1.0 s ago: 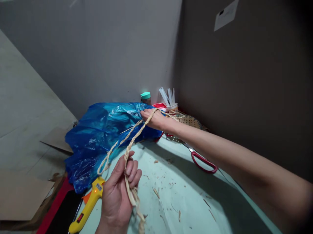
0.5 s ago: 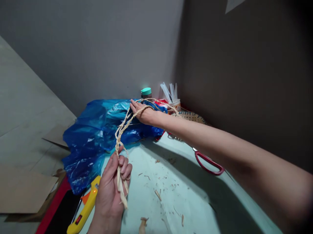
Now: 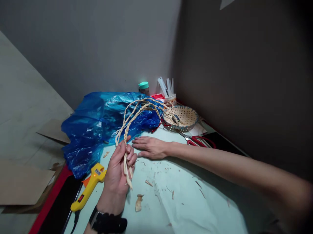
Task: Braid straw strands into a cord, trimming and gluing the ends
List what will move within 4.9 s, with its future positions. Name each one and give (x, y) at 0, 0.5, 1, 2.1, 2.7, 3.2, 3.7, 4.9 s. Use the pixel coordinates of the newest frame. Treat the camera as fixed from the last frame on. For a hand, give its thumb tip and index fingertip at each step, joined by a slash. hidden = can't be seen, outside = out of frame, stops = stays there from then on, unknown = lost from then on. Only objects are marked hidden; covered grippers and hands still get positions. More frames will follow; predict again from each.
short braided straw cord: (126, 140) (132, 139) (139, 142) (144, 145) (141, 143) (168, 149) (195, 145) (166, 167)
left hand: (126, 143)/(130, 137) (133, 146)/(135, 140) (141, 151)/(140, 145) (144, 150)/(147, 145) (146, 152)/(144, 148) (164, 159)/(166, 165) (173, 179)/(173, 182) (161, 158)/(161, 158)
right hand: (138, 156)/(132, 150) outside/(139, 213) outside outside unknown

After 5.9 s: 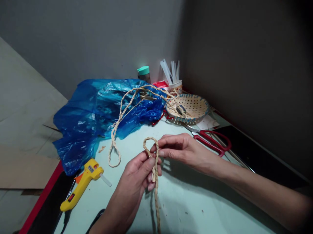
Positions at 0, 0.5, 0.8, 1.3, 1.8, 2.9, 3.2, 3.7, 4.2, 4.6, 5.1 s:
short braided straw cord: (156, 166) (155, 167) (155, 168) (164, 174) (164, 173) (159, 171) (157, 174) (168, 170) (157, 178) (154, 178) (157, 181)
left hand: (158, 155)/(161, 157) (155, 153)/(160, 158) (157, 155)/(160, 164) (166, 163)/(168, 173) (164, 160)/(168, 168) (163, 160)/(165, 162) (163, 158)/(162, 162) (175, 174)/(177, 184) (156, 158)/(159, 153) (157, 155)/(163, 154) (160, 159)/(168, 162)
right hand: (157, 153)/(152, 155) (158, 148)/(158, 153) (162, 144)/(161, 150) (167, 137)/(166, 142) (159, 144)/(152, 145) (160, 141)/(155, 143) (159, 146)/(154, 144) (170, 127)/(165, 127) (157, 162)/(143, 160) (156, 153)/(150, 147) (157, 152)/(153, 146)

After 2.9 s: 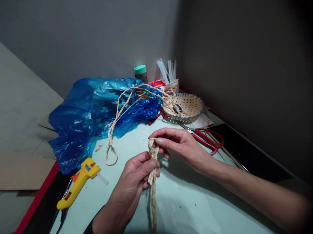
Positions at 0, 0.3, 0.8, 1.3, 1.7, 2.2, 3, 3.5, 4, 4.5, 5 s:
short braided straw cord: (154, 168) (153, 170) (162, 166) (152, 174) (149, 174) (153, 177) (153, 158) (149, 164) (149, 162) (149, 167) (151, 155)
left hand: (158, 157)/(161, 159) (158, 155)/(157, 159) (170, 170)/(172, 179) (152, 155)/(154, 150) (153, 153)/(159, 151) (156, 156)/(163, 159) (158, 155)/(161, 162) (155, 156)/(158, 164) (147, 154)/(155, 164) (153, 153)/(152, 169) (147, 149)/(159, 160)
right hand: (156, 139)/(151, 141) (155, 143)/(149, 141) (165, 125)/(160, 125) (152, 159)/(138, 157) (151, 150)/(146, 144) (152, 149)/(149, 144) (151, 149)/(150, 155) (162, 151)/(150, 148) (161, 150)/(152, 150) (158, 153)/(153, 152) (155, 143)/(144, 132)

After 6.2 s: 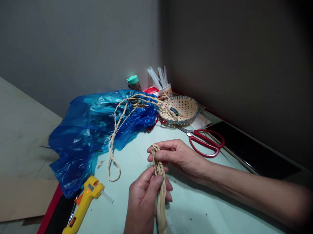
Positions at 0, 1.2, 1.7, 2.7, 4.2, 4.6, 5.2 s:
short braided straw cord: (159, 172) (161, 171) (155, 166) (156, 164) (160, 176) (156, 175) (159, 173)
left hand: (162, 171)/(167, 171) (163, 167)/(167, 166) (157, 171)/(161, 181) (162, 171)/(164, 173) (158, 168)/(161, 175) (159, 168)/(162, 173) (162, 168)/(165, 185)
right hand: (151, 156)/(147, 156) (151, 156)/(148, 152) (153, 153)/(150, 157) (154, 147)/(150, 152) (151, 156)/(146, 163) (152, 156)/(144, 154) (164, 156)/(150, 156)

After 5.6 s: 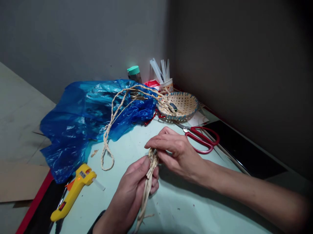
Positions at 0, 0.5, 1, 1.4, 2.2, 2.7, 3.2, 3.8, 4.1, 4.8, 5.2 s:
short braided straw cord: (151, 169) (152, 165) (155, 163) (156, 167) (149, 159) (145, 156) (150, 156) (147, 163) (154, 169) (131, 157) (131, 155)
left hand: (150, 157)/(156, 166) (151, 157)/(154, 164) (154, 158)/(153, 168) (158, 159)/(160, 178) (150, 159)/(158, 170) (147, 156)/(156, 167) (154, 158)/(159, 168) (151, 156)/(156, 164) (158, 164)/(164, 171) (135, 153)/(138, 157) (135, 154)/(138, 157)
right hand: (158, 148)/(144, 148) (150, 146)/(139, 142) (150, 138)/(142, 152) (150, 141)/(148, 149) (150, 141)/(138, 146) (145, 144)/(137, 144) (152, 141)/(151, 156) (148, 141)/(142, 143) (145, 147)/(141, 152) (139, 169)/(145, 177) (143, 168)/(147, 177)

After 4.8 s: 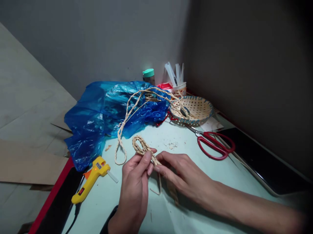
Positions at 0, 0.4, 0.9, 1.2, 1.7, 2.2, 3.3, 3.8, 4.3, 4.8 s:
short braided straw cord: (148, 153) (148, 152) (149, 153) (148, 152) (151, 151) (149, 146) (140, 156) (140, 164) (142, 164) (147, 158)
left hand: (153, 150)/(154, 154) (152, 151)/(154, 154) (156, 152)/(156, 156) (157, 153)/(156, 153) (167, 157)/(160, 146) (166, 156)/(154, 142) (126, 138)/(134, 146) (127, 141)/(136, 151) unknown
right hand: (155, 165)/(159, 175) (158, 166)/(161, 175) (152, 168)/(156, 172) (157, 163)/(160, 173) (162, 156)/(163, 169) (165, 153)/(170, 166) (155, 178)/(166, 191) (152, 184)/(165, 195) (154, 177)/(157, 186) (161, 159)/(164, 171)

